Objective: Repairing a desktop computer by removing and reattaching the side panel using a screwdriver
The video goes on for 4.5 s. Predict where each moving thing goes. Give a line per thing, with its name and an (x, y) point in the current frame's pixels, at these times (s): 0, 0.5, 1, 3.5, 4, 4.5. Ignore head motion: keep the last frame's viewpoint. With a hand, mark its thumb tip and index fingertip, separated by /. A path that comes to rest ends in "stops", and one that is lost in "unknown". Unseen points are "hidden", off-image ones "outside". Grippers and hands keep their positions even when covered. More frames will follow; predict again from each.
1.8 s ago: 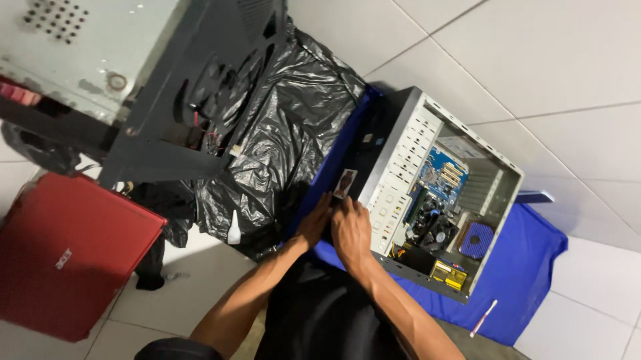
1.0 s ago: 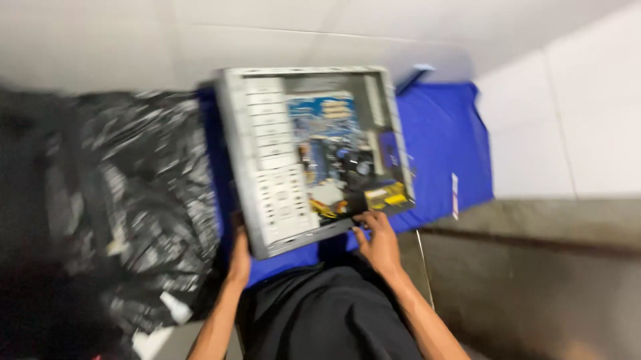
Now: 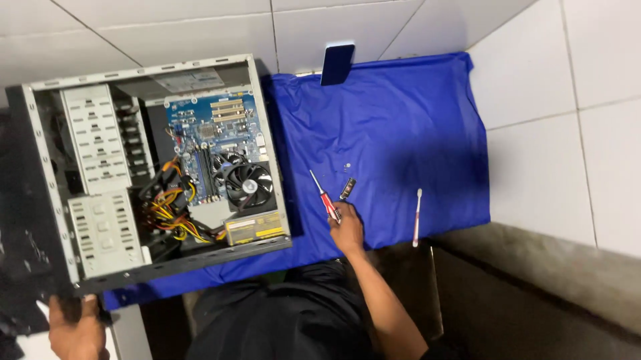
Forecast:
open desktop computer case: (155, 175) (179, 160) (173, 159) (96, 175) stops
red and white screwdriver: (327, 201) (377, 196) (376, 191) stops
left hand: (93, 296)/(58, 293) (280, 237)/(271, 211) (246, 230)/(232, 231) unknown
right hand: (332, 220)/(333, 206) (370, 216)/(380, 207) (366, 211)/(383, 200) (44, 248)/(47, 199) outside outside

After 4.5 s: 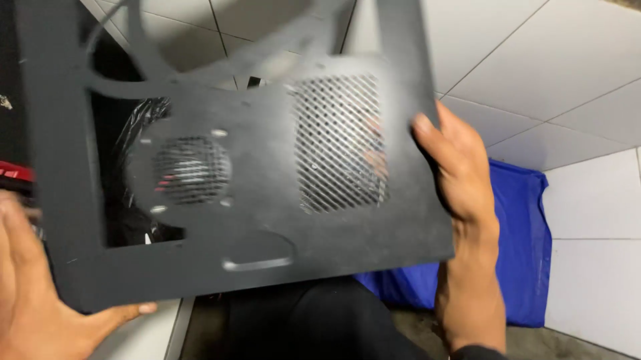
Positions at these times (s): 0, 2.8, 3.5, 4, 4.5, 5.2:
black vented side panel: (240, 120) (128, 149) (128, 149) (128, 149) (128, 149) hidden
black case fan: hidden (363, 194) (388, 182) (388, 180) (390, 181) (391, 193)
left hand: (154, 300)/(70, 206) (100, 189)/(120, 188) (315, 216)/(320, 212) (377, 201)/(381, 187) (391, 199)/(383, 188) (393, 200)/(390, 187)
right hand: (414, 122)/(395, 97) (364, 200)/(373, 197) (397, 188)/(401, 184) (397, 184)/(400, 179) (421, 231)/(425, 232) (437, 254)/(438, 253)

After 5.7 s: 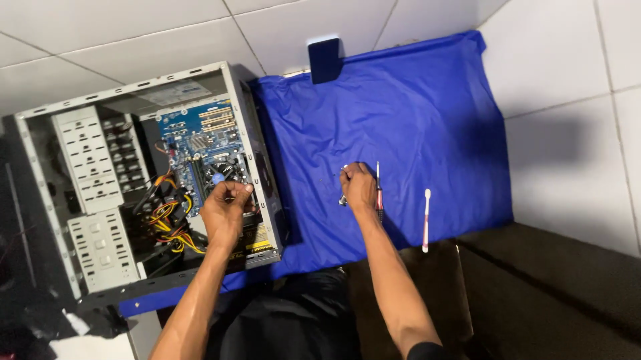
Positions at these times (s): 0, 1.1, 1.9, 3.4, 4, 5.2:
left hand: (251, 185)/(247, 188) (256, 200)/(249, 191) stops
right hand: (343, 173)/(346, 174) (326, 181)/(328, 180) (270, 201)/(270, 194) (281, 209)/(273, 195) (269, 199)/(270, 193) (274, 195)/(272, 190)

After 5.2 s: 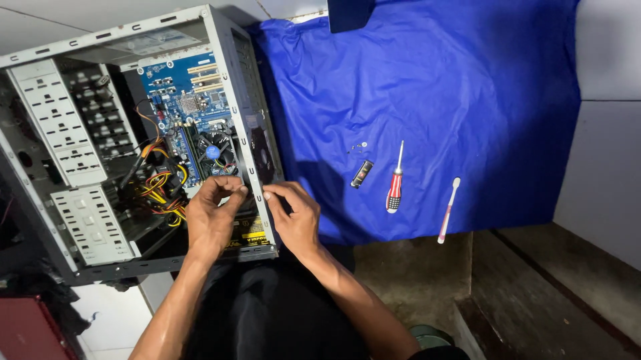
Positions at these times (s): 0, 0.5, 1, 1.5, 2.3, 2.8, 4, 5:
red and white screwdriver: (397, 181) (397, 181) (397, 181) (397, 181) (393, 175) (316, 190) (308, 193) (307, 192)
left hand: (245, 189)/(239, 183) (245, 189)/(240, 180) (251, 194)/(244, 180) (252, 193)/(244, 178) (264, 203)/(239, 182) stops
right hand: (267, 192)/(264, 187) (259, 205)/(261, 189) (258, 205)/(258, 190) (264, 199)/(260, 187) (388, 191)/(398, 180) (320, 198)/(307, 186) (313, 201)/(299, 189) (314, 200)/(300, 190)

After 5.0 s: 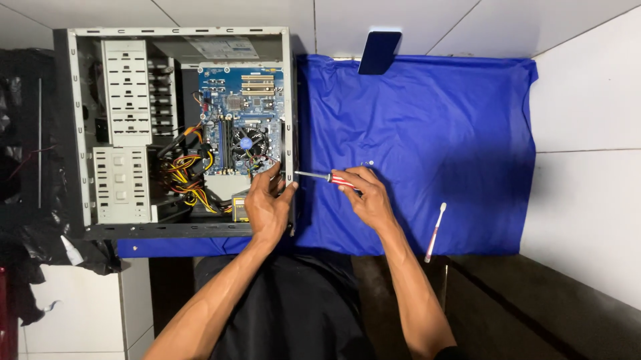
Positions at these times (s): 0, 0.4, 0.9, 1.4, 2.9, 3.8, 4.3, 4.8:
red and white screwdriver: (335, 179) (335, 180) (334, 179) (334, 179) (340, 176) (339, 177) (391, 179) (378, 184)
left hand: (295, 184)/(278, 165) (295, 184)/(278, 165) (295, 184)/(277, 164) (294, 184)/(276, 164) (282, 178)/(280, 166) (277, 172)/(276, 165) (160, 170)/(160, 162) outside
right hand: (339, 186)/(331, 173) (339, 187)/(331, 174) (339, 187)/(332, 174) (340, 186)/(331, 174) (346, 185)/(347, 170) (345, 186)/(346, 172) (391, 184)/(398, 179) (368, 194)/(368, 184)

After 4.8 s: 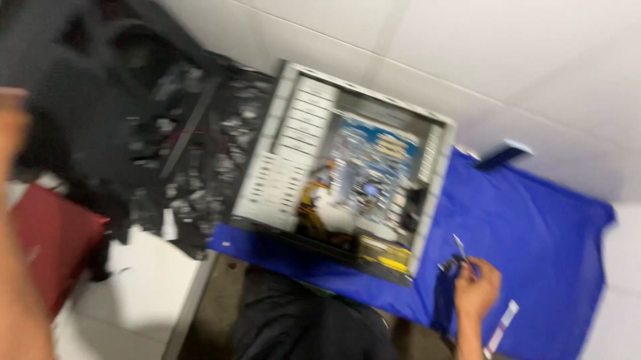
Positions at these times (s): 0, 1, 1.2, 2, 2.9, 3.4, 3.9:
black vented side panel: (115, 100) (115, 100) (115, 100) (249, 142) (339, 119) (347, 110) (349, 176)
red and white screwdriver: (466, 260) (469, 273) stops
left hand: (73, 93)/(56, 95) (5, 139)/outside outside (25, 186)/(5, 170) (162, 218)/(176, 222) (146, 156)/(128, 132) (258, 187)/(252, 178)
right hand: (467, 267)/(471, 259) (164, 216)/(162, 214) (139, 213)/(137, 211) (285, 177)/(272, 165) (551, 225)/(595, 205) (590, 160)/outside (445, 195)/(466, 184)

